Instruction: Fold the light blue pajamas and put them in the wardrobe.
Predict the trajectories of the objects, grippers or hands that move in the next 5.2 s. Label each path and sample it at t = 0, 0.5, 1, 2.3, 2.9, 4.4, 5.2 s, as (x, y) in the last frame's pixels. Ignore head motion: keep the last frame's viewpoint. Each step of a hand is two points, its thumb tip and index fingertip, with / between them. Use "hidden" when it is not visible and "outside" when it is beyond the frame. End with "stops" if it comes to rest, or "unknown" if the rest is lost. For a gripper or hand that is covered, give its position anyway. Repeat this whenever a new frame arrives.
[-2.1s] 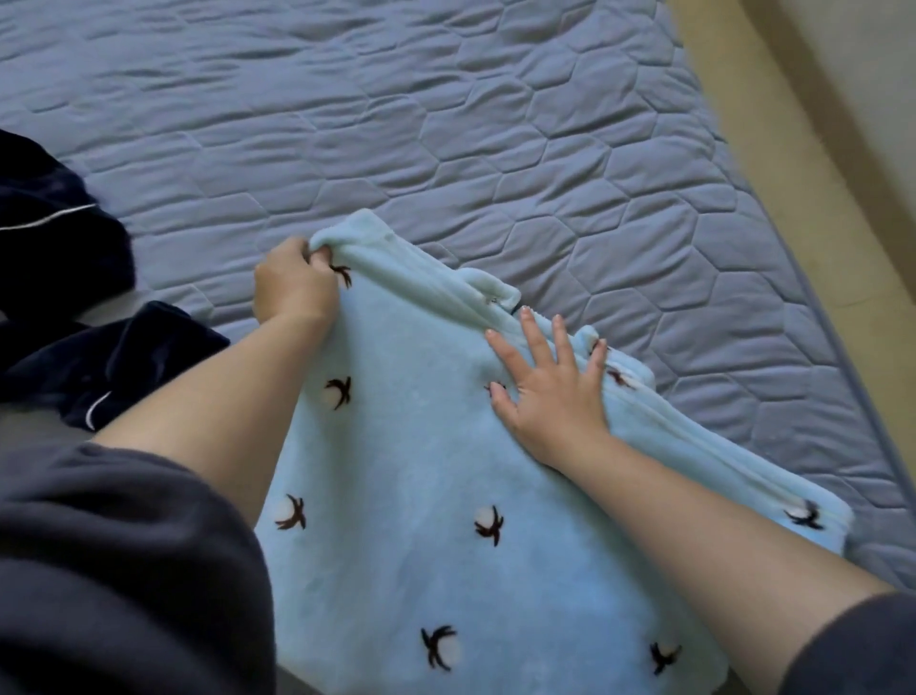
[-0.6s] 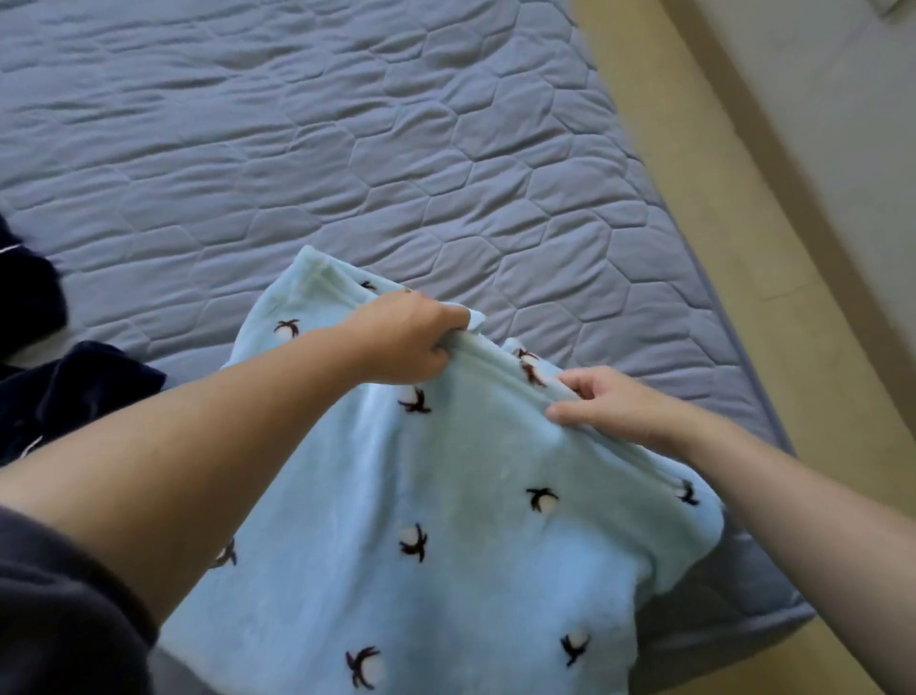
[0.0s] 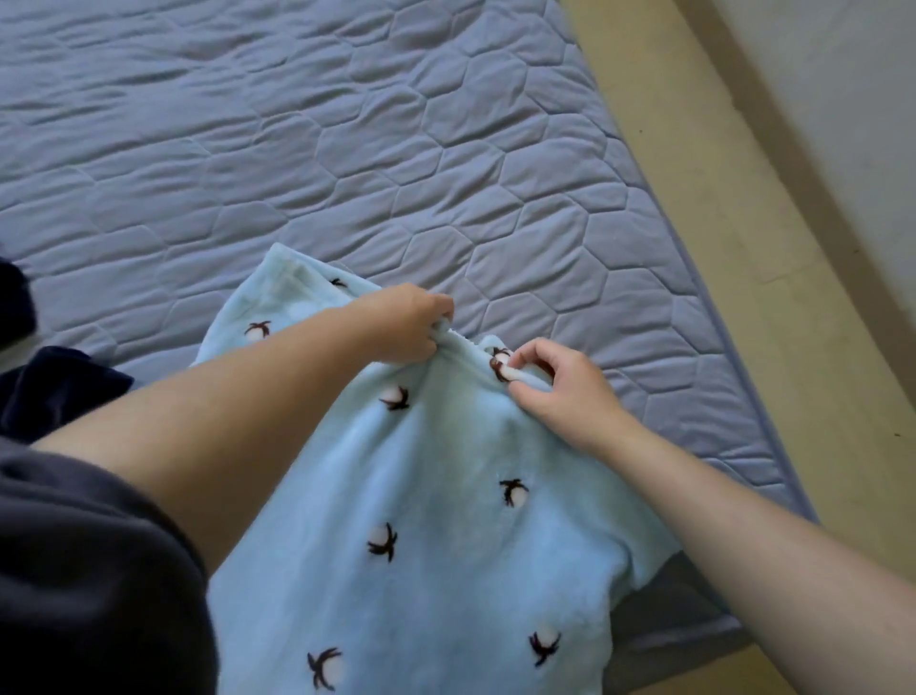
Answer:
light blue patterned pajamas: (422, 502) (392, 517) (388, 527) (429, 515) (427, 542) (436, 455) (432, 542)
left hand: (427, 336)/(447, 326) (275, 464)/(239, 410) (209, 638)/(262, 612) (240, 598)/(263, 563) (228, 685)/(279, 608) (374, 428)/(346, 372) (213, 557)/(254, 554)
right hand: (504, 384)/(508, 368) (465, 392)/(480, 333) (415, 391)/(430, 391) (605, 502)/(604, 475) (523, 414)/(496, 375) (450, 402)/(455, 347) (609, 462)/(618, 447)

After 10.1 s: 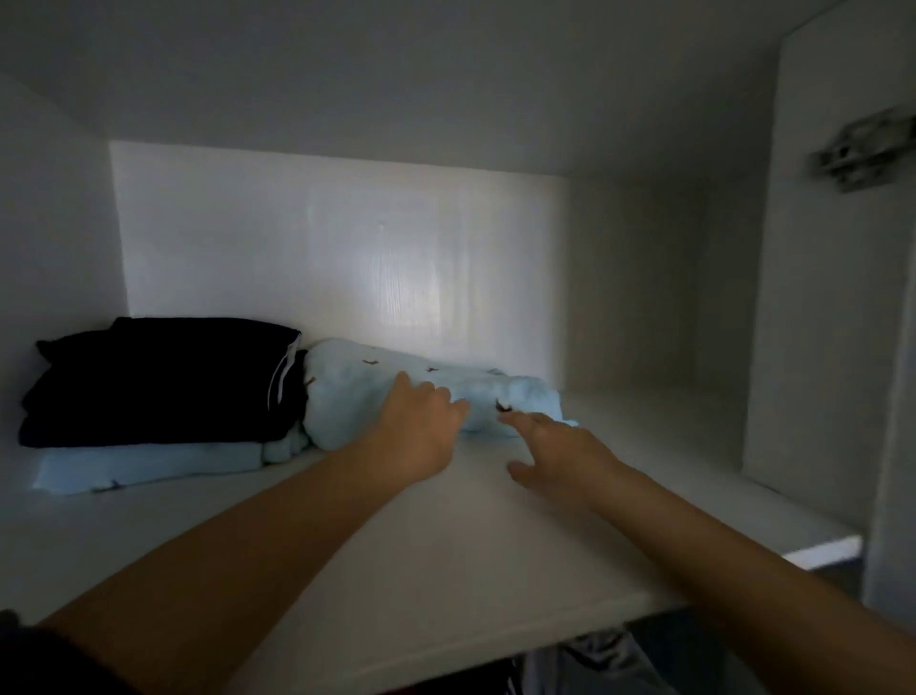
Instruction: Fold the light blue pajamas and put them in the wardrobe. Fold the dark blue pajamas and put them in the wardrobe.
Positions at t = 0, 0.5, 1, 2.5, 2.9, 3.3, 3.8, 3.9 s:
light blue patterned pajamas: (422, 390) outside hidden hidden hidden hidden hidden hidden

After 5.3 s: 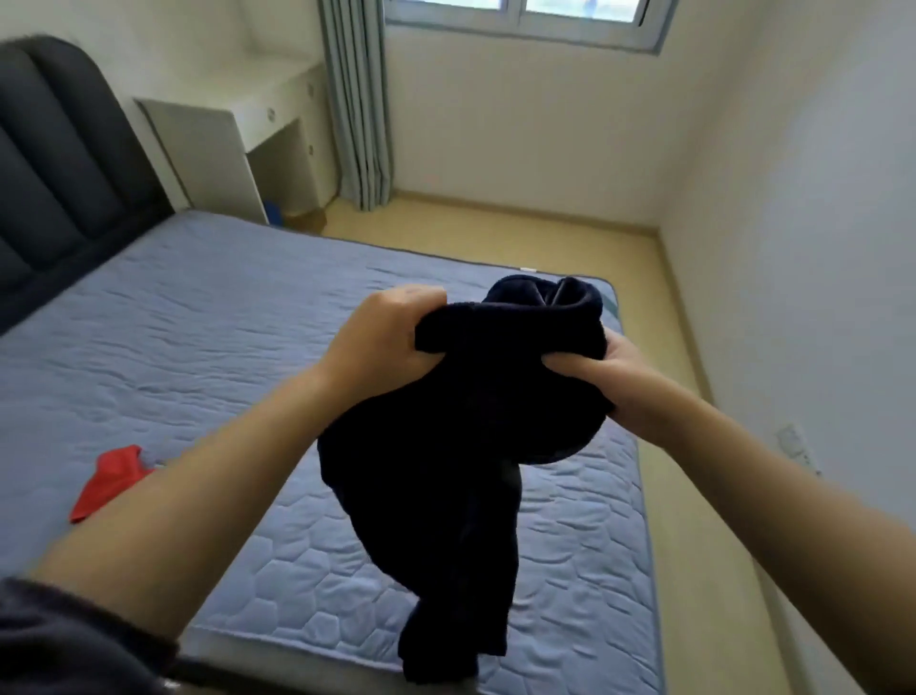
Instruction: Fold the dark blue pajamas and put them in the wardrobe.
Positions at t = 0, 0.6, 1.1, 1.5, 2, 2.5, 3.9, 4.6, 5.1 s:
dark blue velvet pajama top: (451, 437) (344, 351) (390, 345) (392, 319) (248, 311) (314, 351) (474, 406) (450, 389) (450, 415)
left hand: (443, 339)/(424, 332) (374, 45)/(408, 53) (219, 113)/(235, 111) outside outside outside outside/(371, 10) (206, 213)/(172, 214) (208, 130)/(233, 147)
right hand: (540, 362)/(536, 334) (439, 254)/(428, 181) (508, 177)/(521, 191) (435, 222)/(420, 249) (318, 293)/(322, 235) (457, 231)/(444, 230) (589, 373)/(568, 335) (641, 284)/(666, 292) (739, 285)/(711, 293)

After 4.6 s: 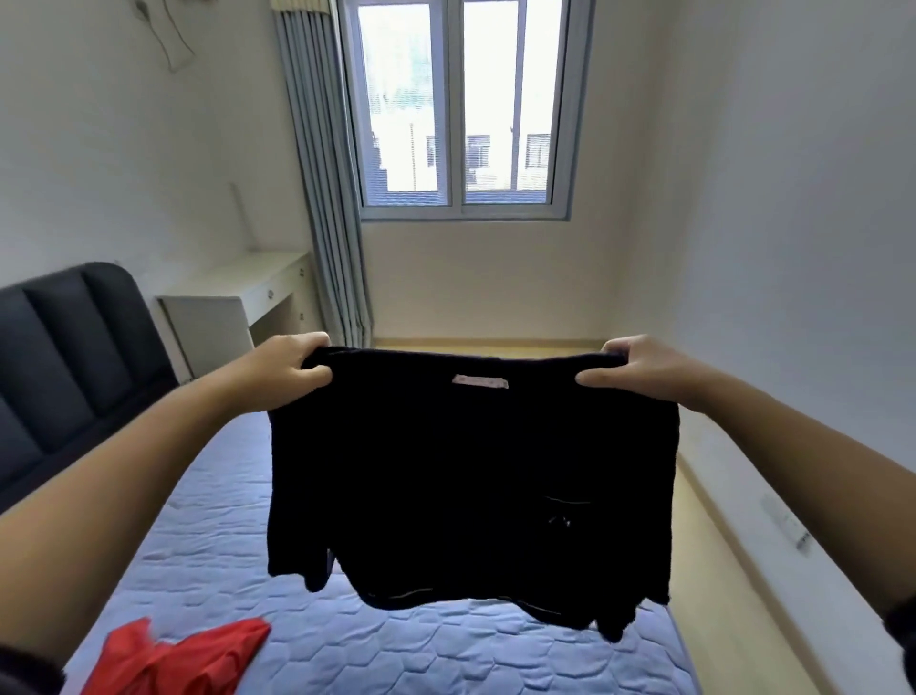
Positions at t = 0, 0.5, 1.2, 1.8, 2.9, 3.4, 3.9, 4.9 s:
dark blue velvet pajama top: (469, 480) (471, 505) (499, 491) (515, 533) (498, 609) (498, 609) (497, 610) (507, 661)
left hand: (335, 370)/(320, 373) (336, 328)/(343, 334) (358, 384)/(375, 384) (399, 355)/(418, 363) outside outside/(392, 675) (407, 660)/(393, 662) outside
right hand: (577, 375)/(592, 377) (631, 369)/(618, 375) (659, 398)/(640, 396) (680, 341)/(676, 358) outside outside/(590, 677) outside/(592, 674) outside

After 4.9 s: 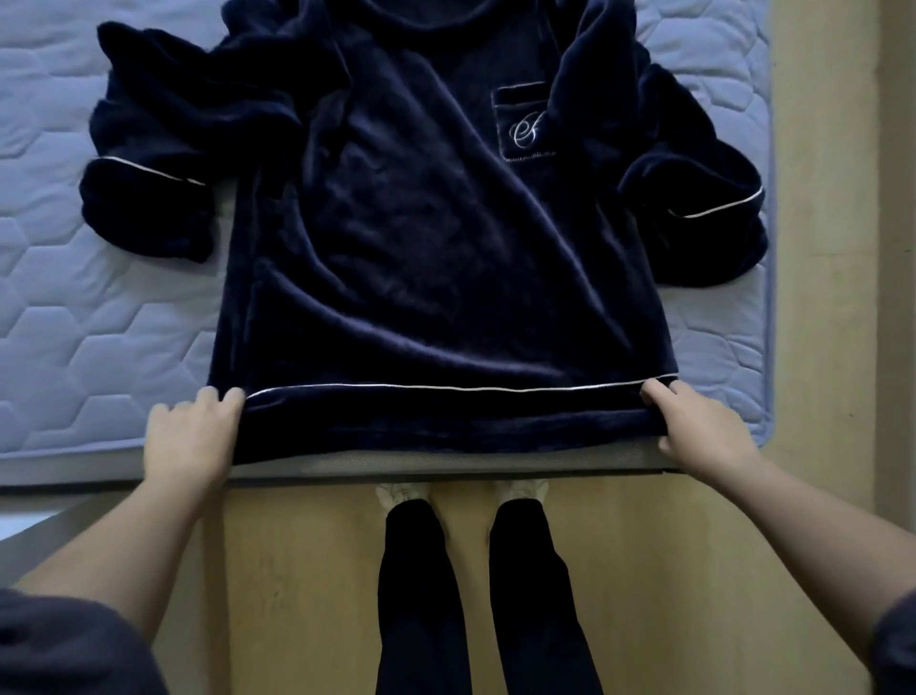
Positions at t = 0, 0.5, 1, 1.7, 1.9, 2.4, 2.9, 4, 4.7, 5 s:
dark blue velvet pajama top: (444, 222) (441, 258) (434, 243) (385, 222) (356, 215) (246, 177) (209, 147) (175, 166) (237, 151) (381, 218)
left hand: (206, 426)/(223, 410) (210, 463)/(226, 458) (244, 437)/(251, 429) (145, 199)/(133, 226) (130, 190)/(135, 182) outside outside outside outside (137, 244)/(106, 179)
right hand: (672, 427)/(652, 402) (674, 493)/(660, 466) (612, 438)/(601, 433) (242, 178)/(251, 94) (235, 132)/(235, 135) (70, 188)/(75, 152) (99, 134)/(96, 99) (102, 110)/(74, 48) (116, 147)/(118, 98) (312, 165)/(325, 124)

